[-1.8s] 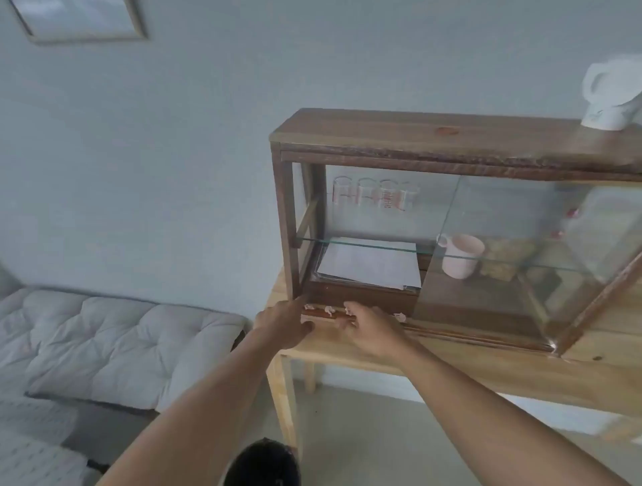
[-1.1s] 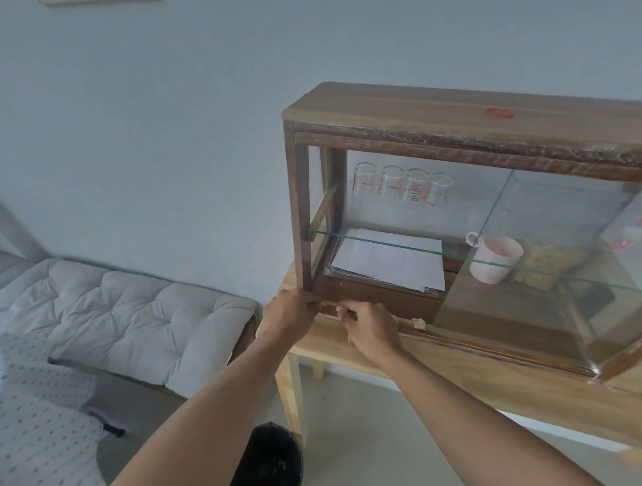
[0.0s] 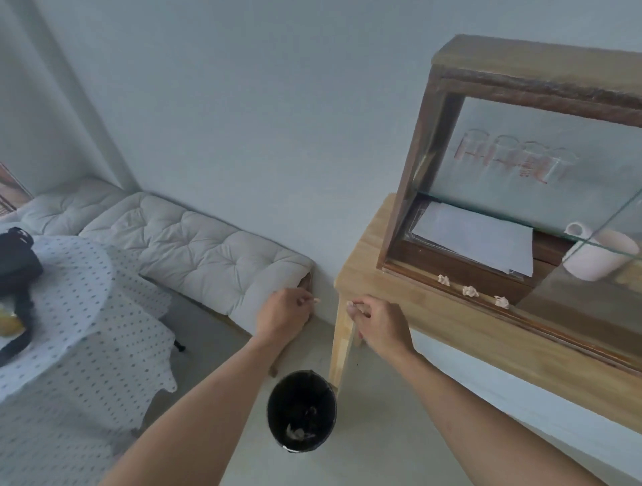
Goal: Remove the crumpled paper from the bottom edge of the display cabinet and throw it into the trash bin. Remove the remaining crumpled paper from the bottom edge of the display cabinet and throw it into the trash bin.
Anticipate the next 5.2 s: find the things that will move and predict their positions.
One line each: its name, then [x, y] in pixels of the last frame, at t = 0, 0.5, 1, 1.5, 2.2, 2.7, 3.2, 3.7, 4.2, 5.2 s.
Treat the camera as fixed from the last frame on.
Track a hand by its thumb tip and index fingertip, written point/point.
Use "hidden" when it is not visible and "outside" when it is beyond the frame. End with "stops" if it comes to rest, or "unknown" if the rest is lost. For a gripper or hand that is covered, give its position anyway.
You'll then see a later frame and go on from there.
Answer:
small crumpled paper ball: [314, 301] [271, 367] [280, 390] hidden hidden hidden hidden hidden hidden hidden
small crumpled paper ball: [350, 304] [310, 362] [303, 392] hidden hidden hidden hidden hidden hidden hidden
small crumpled paper ball: [443, 281] [443, 281] [443, 281] [443, 281] [443, 281] [443, 281] [443, 281] [445, 282] [418, 280] [289, 324]
small crumpled paper ball: [469, 292] [469, 292] [469, 292] [469, 292] [469, 292] [469, 292] [469, 292] [468, 292] [468, 294] [332, 327]
left hand: [314, 297]/[315, 302] [268, 366]/[272, 370] [279, 398]/[281, 389] [277, 385]/[275, 373] [289, 301]/[281, 276] [374, 279]/[364, 249] [442, 287]/[436, 260] [442, 283]/[445, 278] [430, 277]/[427, 276] [289, 322]/[291, 319]
right hand: [349, 303]/[349, 304] [309, 361]/[310, 360] [305, 389]/[306, 383] [311, 376]/[316, 365] [335, 317]/[344, 303] [430, 293]/[439, 278] [479, 289]/[488, 283] [472, 289]/[469, 288] [470, 295]/[468, 301] [330, 325]/[334, 331]

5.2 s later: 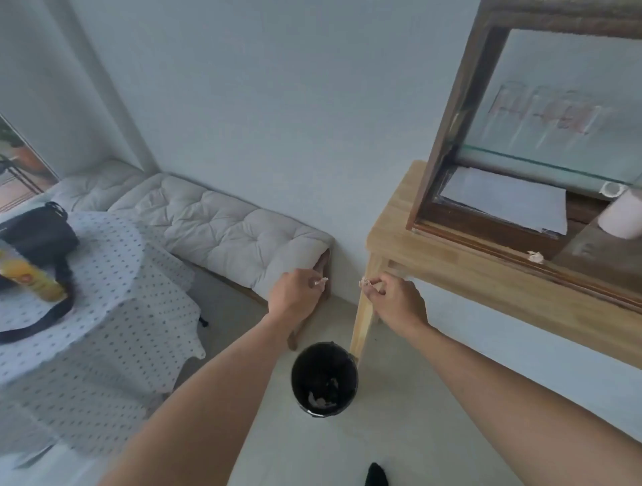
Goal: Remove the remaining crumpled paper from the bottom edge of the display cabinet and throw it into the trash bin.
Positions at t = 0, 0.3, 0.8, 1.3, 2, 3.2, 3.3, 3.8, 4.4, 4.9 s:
small crumpled paper ball: [322, 281] [306, 314] [302, 346] [312, 368] hidden hidden hidden hidden hidden hidden
small crumpled paper ball: [364, 283] [340, 311] [330, 340] [332, 365] hidden hidden hidden hidden hidden hidden
small crumpled paper ball: [536, 258] [536, 258] [536, 258] [536, 258] [536, 258] [536, 258] [536, 258] [533, 257] [524, 254] [459, 240]
left hand: [323, 278]/[323, 277] [306, 312]/[307, 312] [302, 346]/[302, 345] [311, 370]/[311, 366] [298, 335]/[290, 323] [395, 246]/[385, 221] [405, 249]/[396, 225] [416, 246]/[407, 224] [418, 247]/[410, 225] [395, 245]/[384, 223]
right hand: [364, 280]/[366, 287] [340, 309]/[345, 315] [329, 338]/[336, 344] [331, 364]/[336, 366] [329, 333]/[337, 325] [465, 245]/[473, 236] [482, 247]/[490, 239] [537, 258]/[539, 246] [531, 253]/[531, 261] [461, 239]/[465, 248]

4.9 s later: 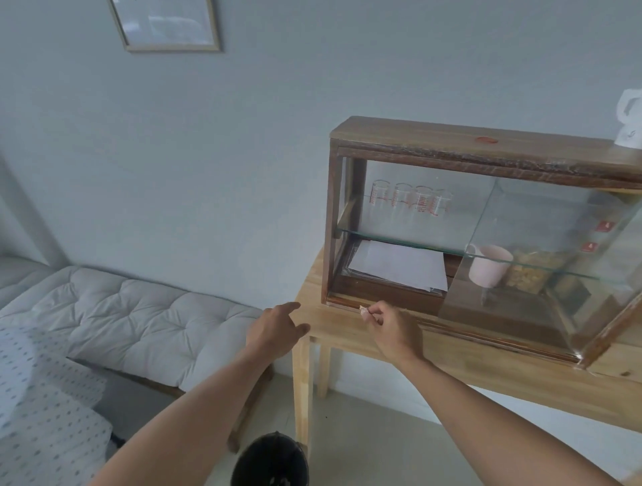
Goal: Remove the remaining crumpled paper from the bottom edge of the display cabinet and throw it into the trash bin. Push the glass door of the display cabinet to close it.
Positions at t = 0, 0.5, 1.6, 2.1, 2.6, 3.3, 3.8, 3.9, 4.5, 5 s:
small crumpled paper ball: [363, 310] [297, 327] [256, 445] hidden hidden hidden hidden hidden hidden hidden
sliding glass cabinet door: [542, 263] [542, 263] [542, 263] [542, 263] [542, 263] [542, 263] [543, 270] [542, 269] [495, 261] [465, 255]
left hand: [309, 322]/[299, 301] [249, 345]/[239, 326] [224, 461]/[210, 448] [229, 418]/[214, 399] [259, 332]/[246, 305] [345, 285]/[323, 225] stops
right hand: [362, 309]/[368, 316] [297, 325]/[305, 332] [261, 433]/[268, 433] [268, 395]/[277, 386] [307, 325]/[313, 314] [452, 284]/[467, 257] [497, 288]/[506, 232] [497, 287]/[505, 230] [451, 277]/[455, 223] [416, 269]/[421, 213]

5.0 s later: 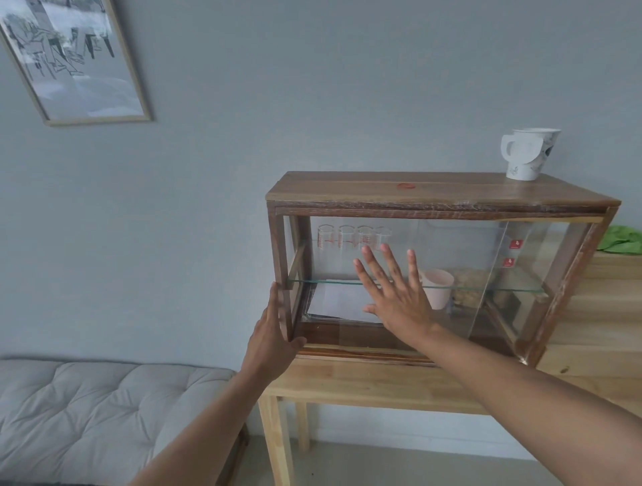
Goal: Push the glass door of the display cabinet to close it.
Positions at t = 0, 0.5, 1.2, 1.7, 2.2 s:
sliding glass cabinet door: [411, 285] [395, 283] [372, 284] [358, 284] [357, 287]
right hand: [369, 307]/[363, 256] [347, 307]/[342, 253] [316, 305]/[314, 251] [296, 301]/[296, 248] [299, 301]/[294, 250]

